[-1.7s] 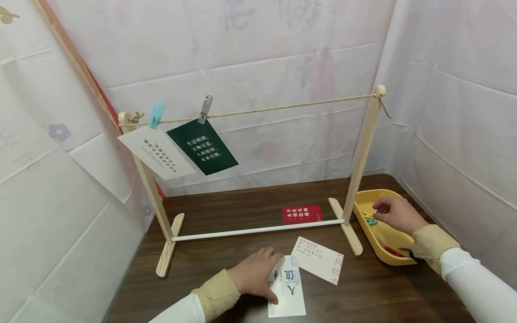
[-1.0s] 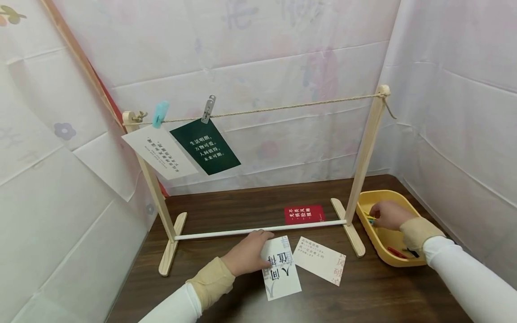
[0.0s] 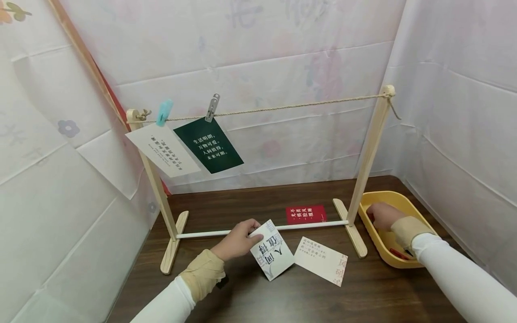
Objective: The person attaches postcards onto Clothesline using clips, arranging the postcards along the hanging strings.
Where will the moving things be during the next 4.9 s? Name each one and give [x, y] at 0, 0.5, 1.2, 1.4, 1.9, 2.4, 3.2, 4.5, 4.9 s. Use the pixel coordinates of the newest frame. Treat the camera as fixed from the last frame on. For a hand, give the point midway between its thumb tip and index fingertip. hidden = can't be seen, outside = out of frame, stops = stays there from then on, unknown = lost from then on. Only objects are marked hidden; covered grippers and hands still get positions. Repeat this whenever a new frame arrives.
white postcard with large black characters: [271, 250] [274, 241] [271, 229] [270, 226] [271, 219] [273, 217] [270, 208] [264, 191] [261, 184]
light blue clip: hidden hidden [378, 215] [380, 213] [377, 211] [362, 212] [345, 201] [326, 180] [321, 173]
left hand: [256, 236] [252, 229] [249, 224] [251, 227] [252, 225] [257, 221] [256, 213] [254, 199] [251, 193]
right hand: [369, 224] [365, 223] [371, 220] [372, 218] [369, 217] [354, 218] [336, 205] [321, 183] [317, 176]

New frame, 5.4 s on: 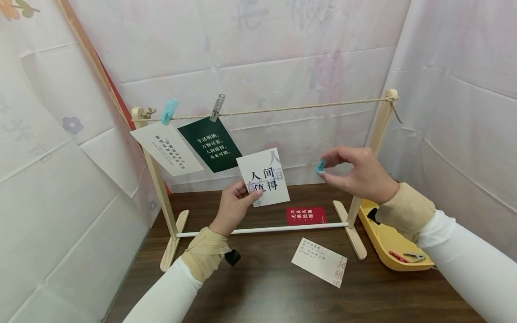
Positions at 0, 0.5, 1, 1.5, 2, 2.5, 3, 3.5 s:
white postcard with large black characters: [263, 178] [263, 170] [263, 162] [262, 155] [260, 151] [259, 148] stops
light blue clip: [321, 167] [314, 160] [309, 150] [305, 140] [299, 126] [291, 111] [280, 102] [270, 105]
left hand: [254, 187] [254, 180] [256, 171] [254, 165] [252, 161] [251, 158] stops
right hand: [316, 170] [310, 162] [305, 152] [302, 140] [296, 127] [288, 111] [279, 99] [270, 96]

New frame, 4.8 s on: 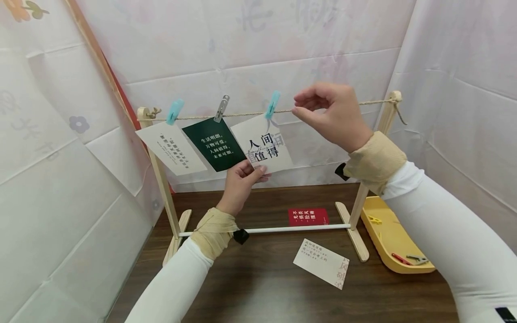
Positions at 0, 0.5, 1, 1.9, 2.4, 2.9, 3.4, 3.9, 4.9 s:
left hand: [257, 162] [261, 175] [263, 185] [268, 199] [270, 207] [274, 214] [278, 221] [287, 230] [298, 245]
right hand: [287, 106] [299, 126] [314, 142] [328, 163] [334, 171] [339, 181] [345, 189] [353, 195] [368, 206]

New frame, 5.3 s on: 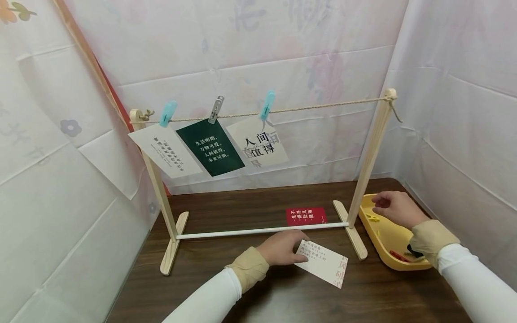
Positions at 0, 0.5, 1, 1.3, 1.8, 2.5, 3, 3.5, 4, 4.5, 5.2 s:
beige postcard with red lettering: [320, 263] [320, 263] [321, 264] [321, 263] [321, 263] [317, 264] [313, 266] [311, 264] [312, 261] [309, 259] [311, 242]
yellow clip: [372, 217] [372, 217] [372, 217] [372, 217] [372, 217] hidden hidden [375, 219] [378, 220] [379, 214] [381, 210]
left hand: [302, 251] [306, 254] [311, 259] [313, 262] [313, 261] [309, 263] [307, 265] [304, 262] [305, 254] [304, 251] [301, 237]
right hand: [367, 207] [366, 215] [365, 218] [365, 218] [366, 218] [365, 219] [366, 222] [370, 223] [372, 224] [371, 218] [374, 212]

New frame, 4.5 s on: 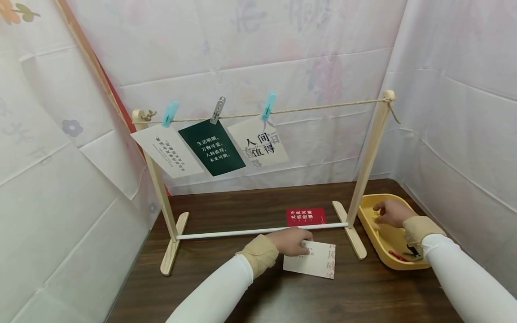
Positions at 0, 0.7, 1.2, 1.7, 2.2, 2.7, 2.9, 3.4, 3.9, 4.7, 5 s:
beige postcard with red lettering: [309, 258] [311, 241] [313, 230] [313, 216] [311, 208] [309, 200] [307, 196] [304, 184] [305, 174] [310, 159] [310, 154]
yellow clip: [378, 214] [380, 209] [380, 205] [373, 203] [366, 201] [360, 193] [359, 190] [356, 185] [355, 176] [354, 155] [354, 148]
left hand: [303, 250] [301, 237] [299, 227] [300, 215] [296, 210] [295, 201] [295, 197] [294, 185] [293, 176] [299, 162] [299, 159]
right hand: [370, 218] [372, 212] [373, 208] [368, 207] [361, 204] [354, 197] [352, 194] [351, 188] [350, 179] [351, 157] [352, 151]

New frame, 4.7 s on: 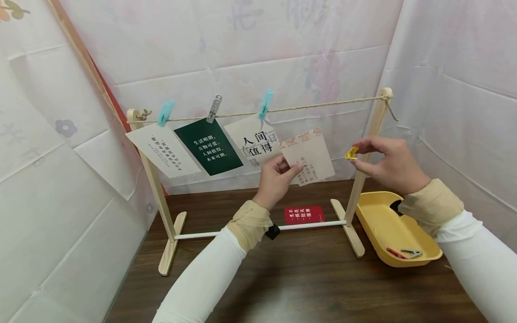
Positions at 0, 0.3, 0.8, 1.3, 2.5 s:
beige postcard with red lettering: [308, 158] [307, 153] [307, 147] [306, 145] [305, 141]
yellow clip: [352, 153] [352, 146] [350, 131] [345, 116] [326, 98]
left hand: [296, 161] [296, 157] [296, 152] [295, 150] [294, 145]
right hand: [349, 156] [350, 149] [349, 132] [345, 117] [326, 90]

